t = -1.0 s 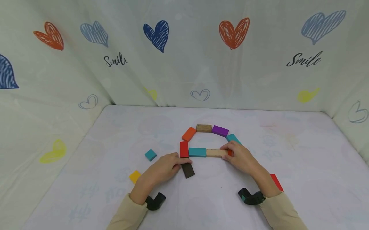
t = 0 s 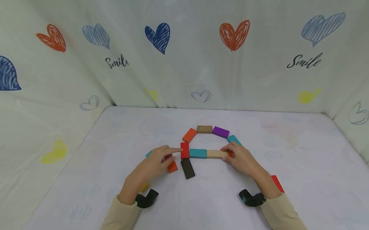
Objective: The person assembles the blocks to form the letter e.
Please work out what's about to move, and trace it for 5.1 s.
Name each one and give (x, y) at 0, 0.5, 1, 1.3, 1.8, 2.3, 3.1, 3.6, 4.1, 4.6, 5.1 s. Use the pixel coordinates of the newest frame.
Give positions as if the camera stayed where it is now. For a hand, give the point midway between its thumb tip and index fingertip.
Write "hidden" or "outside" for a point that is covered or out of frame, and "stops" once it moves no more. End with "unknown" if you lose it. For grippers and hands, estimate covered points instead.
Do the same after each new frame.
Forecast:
yellow rectangular block: (144, 187) (144, 187) (144, 187) (140, 188) (140, 189) (167, 185) (191, 185) (198, 187) stops
left hand: (176, 157) (149, 155) (135, 172) (133, 179) (135, 187) (158, 189) (182, 188) (191, 186) (194, 185) stops

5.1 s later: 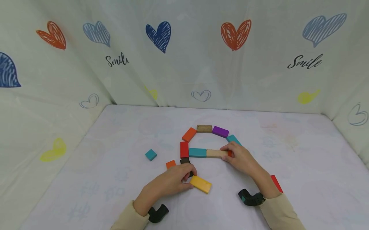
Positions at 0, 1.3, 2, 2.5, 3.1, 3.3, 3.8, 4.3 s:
red rectangular block: (277, 183) (277, 183) (273, 186) (260, 183) (228, 190) (223, 191) stops
right hand: (221, 155) (261, 173) (275, 190) (260, 189) (227, 195) (222, 198) stops

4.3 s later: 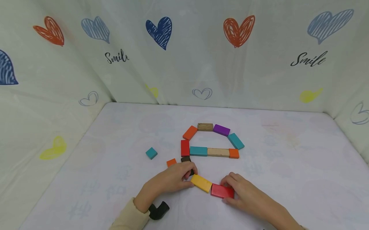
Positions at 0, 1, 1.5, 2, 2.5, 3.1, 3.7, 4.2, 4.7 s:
small orange square block: (171, 162) (171, 162) (171, 162) (171, 162) (171, 162) (172, 164) (209, 182) (232, 192) (240, 194)
left hand: (194, 183) (194, 183) (194, 183) (194, 183) (176, 167) (170, 167) (208, 187) (231, 197) (238, 198)
right hand: (220, 198) (232, 164) (245, 148) (242, 146) stops

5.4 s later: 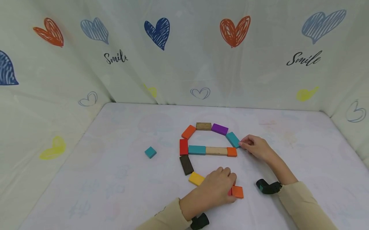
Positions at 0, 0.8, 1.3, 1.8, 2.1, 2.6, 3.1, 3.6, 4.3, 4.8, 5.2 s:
small teal square block: (150, 152) (150, 152) (150, 152) (150, 152) (150, 152) (153, 151) (163, 147) (174, 149) (190, 157) (213, 169) (232, 183)
left hand: (233, 195) (214, 174) (177, 154) (149, 150) (148, 153) (151, 152) (161, 151) (172, 151) (189, 158) (213, 170) (232, 186)

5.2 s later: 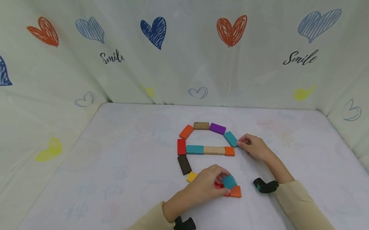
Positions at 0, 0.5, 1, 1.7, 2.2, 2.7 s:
small teal square block: (229, 182) (245, 190) stops
left hand: (230, 186) (244, 196) (248, 197) (243, 196) stops

